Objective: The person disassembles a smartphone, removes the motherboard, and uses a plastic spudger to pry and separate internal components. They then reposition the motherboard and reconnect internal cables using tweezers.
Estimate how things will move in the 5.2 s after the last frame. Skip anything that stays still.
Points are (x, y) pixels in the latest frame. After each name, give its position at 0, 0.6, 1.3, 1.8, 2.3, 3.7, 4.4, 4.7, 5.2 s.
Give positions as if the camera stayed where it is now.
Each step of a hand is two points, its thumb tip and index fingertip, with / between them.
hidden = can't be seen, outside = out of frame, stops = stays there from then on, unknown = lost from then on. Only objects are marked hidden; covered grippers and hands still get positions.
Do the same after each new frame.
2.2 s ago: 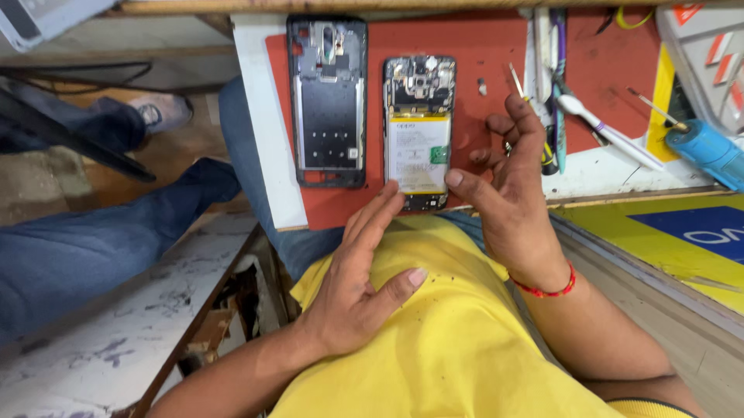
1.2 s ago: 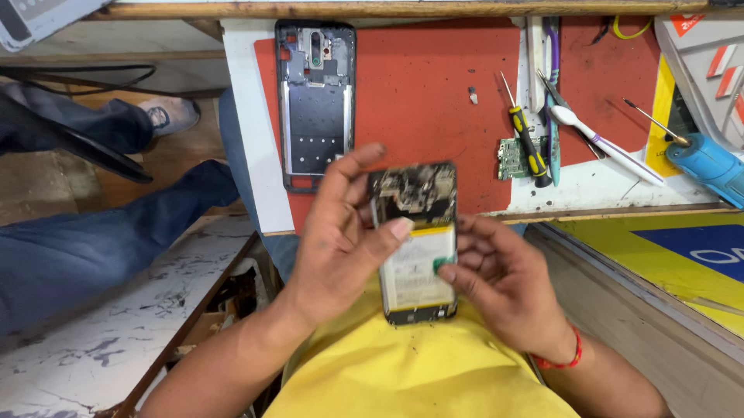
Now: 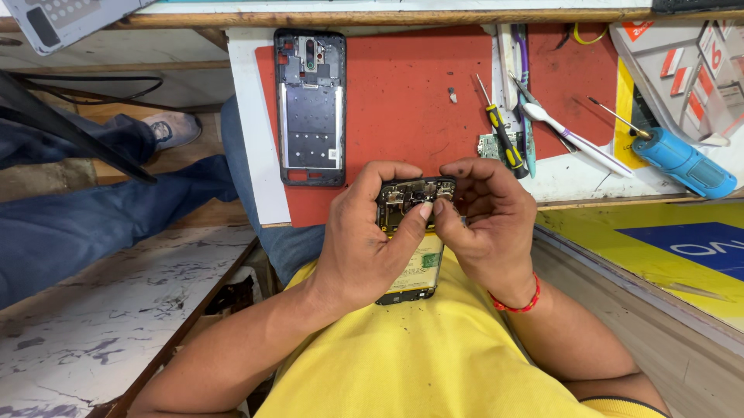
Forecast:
opened smartphone with exposed battery: (413, 238) (415, 227) (416, 226) (416, 222) stops
left hand: (426, 206)/(412, 178) (414, 204)/(414, 165) (425, 201)/(412, 168) (426, 198)/(412, 166) (426, 196)/(411, 166) (427, 195)/(409, 172) (403, 191)/(403, 159) (407, 193)/(406, 159) (411, 193)/(409, 159)

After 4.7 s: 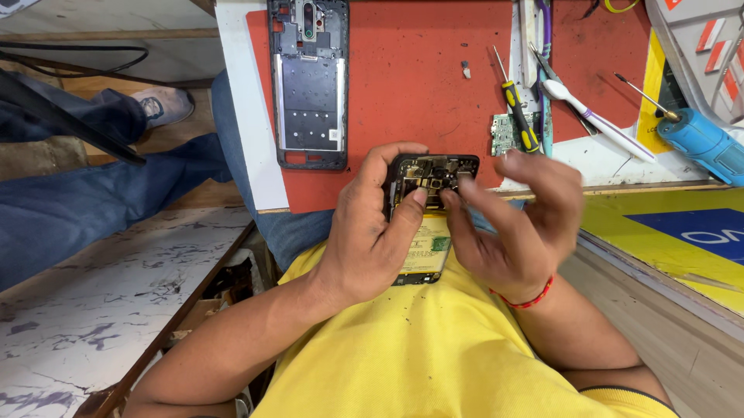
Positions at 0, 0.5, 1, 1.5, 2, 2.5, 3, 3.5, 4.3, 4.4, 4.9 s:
opened smartphone with exposed battery: (424, 218) (422, 221) (426, 219) (427, 215) (429, 213) (431, 215) (431, 214) (434, 217) (416, 212) (417, 210) (413, 177)
left hand: (418, 191)/(417, 153) (422, 192)/(421, 154) (425, 190)/(423, 154) (424, 189)/(424, 152) (434, 187)/(427, 151) (433, 188)/(427, 152) (435, 190)/(426, 155) (438, 197)/(430, 162) (409, 190)/(418, 178) (408, 186)/(419, 174) (402, 157)/(409, 147)
right hand: (452, 189)/(466, 185) (449, 189)/(454, 176) (448, 202)/(453, 192) (470, 186)/(485, 174) (453, 186)/(477, 177) (452, 193)/(478, 141) (451, 190)/(479, 143) (455, 191)/(481, 148) (497, 156)/(521, 125) (549, 121)/(558, 109) (484, 72)/(493, 63)

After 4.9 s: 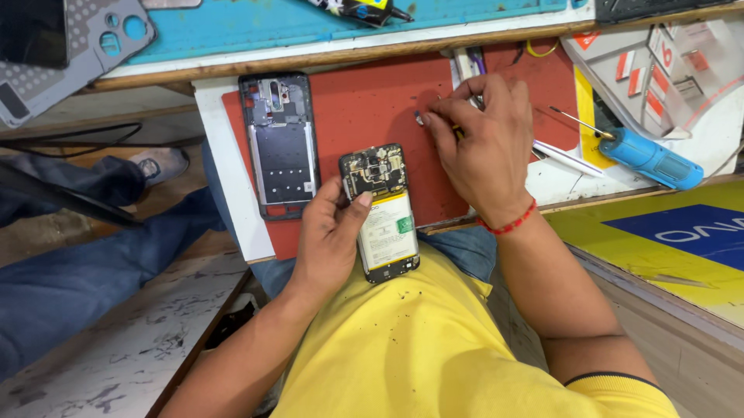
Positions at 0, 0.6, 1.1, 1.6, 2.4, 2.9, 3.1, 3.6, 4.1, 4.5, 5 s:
opened smartphone with exposed battery: (380, 212) (382, 218) (382, 229) (383, 233) (381, 232) (384, 223) stops
left hand: (368, 196)/(374, 186) (373, 200)/(379, 189) (372, 207)/(383, 192) (381, 205)/(387, 194) (384, 191)/(369, 191) (379, 194)/(374, 178) (381, 193)/(376, 178) (378, 193)/(376, 178) (386, 193)/(376, 177) (394, 194)/(378, 181) (397, 194)/(378, 183)
right hand: (431, 118)/(437, 110) (404, 211)/(404, 199) (414, 205)/(411, 192) (417, 199)/(413, 189) (412, 208)/(407, 200) (420, 197)/(417, 186) (411, 195)/(411, 183) (417, 190)/(413, 176) (424, 177)/(433, 145) (417, 190)/(426, 164) (421, 195)/(430, 169)

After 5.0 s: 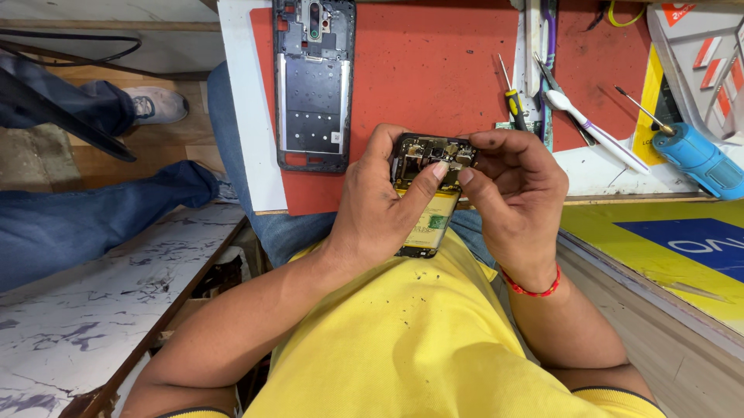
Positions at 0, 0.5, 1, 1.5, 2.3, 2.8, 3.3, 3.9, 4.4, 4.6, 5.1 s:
opened smartphone with exposed battery: (427, 196) (431, 199) (427, 200) (427, 193) (422, 148) (428, 151) (432, 148) (431, 124) stops
left hand: (441, 167)/(419, 152) (444, 176)/(421, 158) (429, 177)/(421, 153) (420, 178)/(423, 160) (403, 144)/(412, 121) (409, 160)/(390, 95) (408, 165)/(393, 102) (421, 188)/(417, 144) (460, 315)/(488, 283) (466, 302)/(491, 275) (455, 245)/(468, 225)
right hand: (464, 172)/(480, 143) (462, 168)/(479, 145) (472, 171)/(476, 143) (461, 158)/(476, 135) (479, 178)/(489, 176) (459, 185)/(469, 184) (456, 180)/(467, 164) (502, 122)/(506, 112) (511, 68)/(521, 43) (505, 67)/(514, 45) (482, 80)/(493, 48)

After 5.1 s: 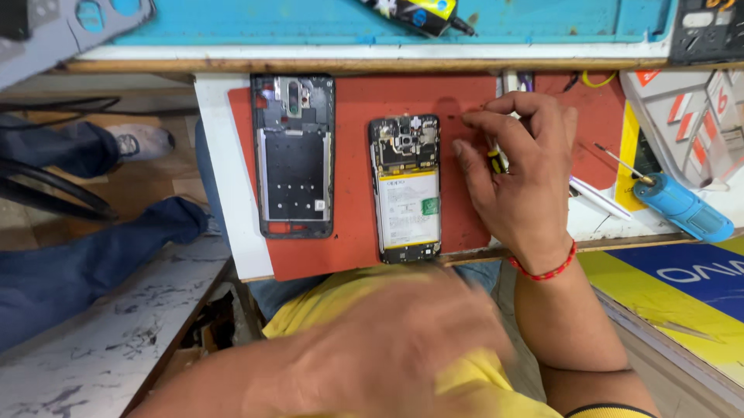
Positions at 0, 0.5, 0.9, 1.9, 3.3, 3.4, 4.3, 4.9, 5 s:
opened smartphone with exposed battery: (407, 188) (411, 186) (411, 184) (416, 190) (452, 192) (449, 182) (459, 236) stops
left hand: (440, 307)/(450, 292) (408, 258)/(415, 233) (402, 253)/(411, 230) (419, 263)/(395, 207) (430, 242)/(453, 204) (428, 230)/(451, 190) (443, 260)/(450, 228) stops
right hand: (462, 145)/(470, 121) (416, 129)/(413, 107) (418, 113)/(423, 107) (451, 240)/(483, 180) (560, 151)/(498, 126) (543, 155)/(486, 128) (510, 194)/(523, 180) (504, 198)/(520, 187) (502, 199)/(520, 186)

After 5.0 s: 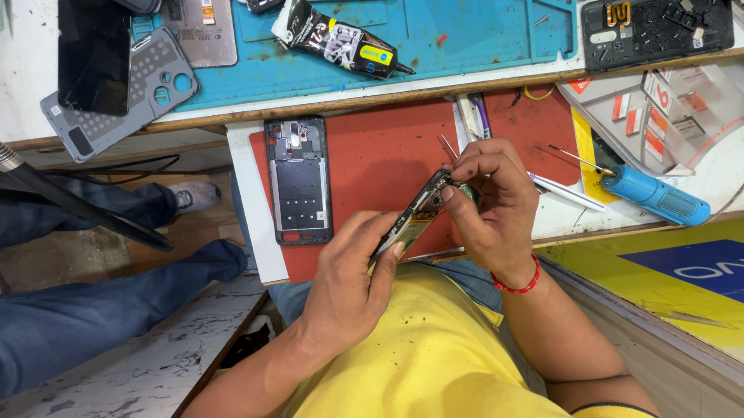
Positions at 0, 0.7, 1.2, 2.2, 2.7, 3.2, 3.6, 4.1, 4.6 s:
opened smartphone with exposed battery: (412, 218) (409, 214) (408, 214) (378, 217) (352, 229) (376, 263) (369, 266) (370, 259) (367, 259)
white and purple toothbrush: (553, 187) (553, 187) (553, 187) (505, 165) (579, 160) (555, 211) stops
left hand: (396, 246)/(403, 214) (393, 243)/(399, 215) (394, 242)/(402, 212) (365, 228)/(367, 202) (347, 243)/(347, 210) (376, 268)/(373, 238) (374, 268)/(369, 244) (370, 256)/(371, 238) (368, 258)/(367, 240)
right hand: (445, 187)/(456, 174) (437, 191)/(449, 176) (438, 193)/(445, 178) (492, 176)/(503, 166) (570, 166)/(581, 159) (452, 145)/(463, 126) (461, 147)/(480, 140) (487, 132)/(488, 130) (457, 141)/(476, 134)

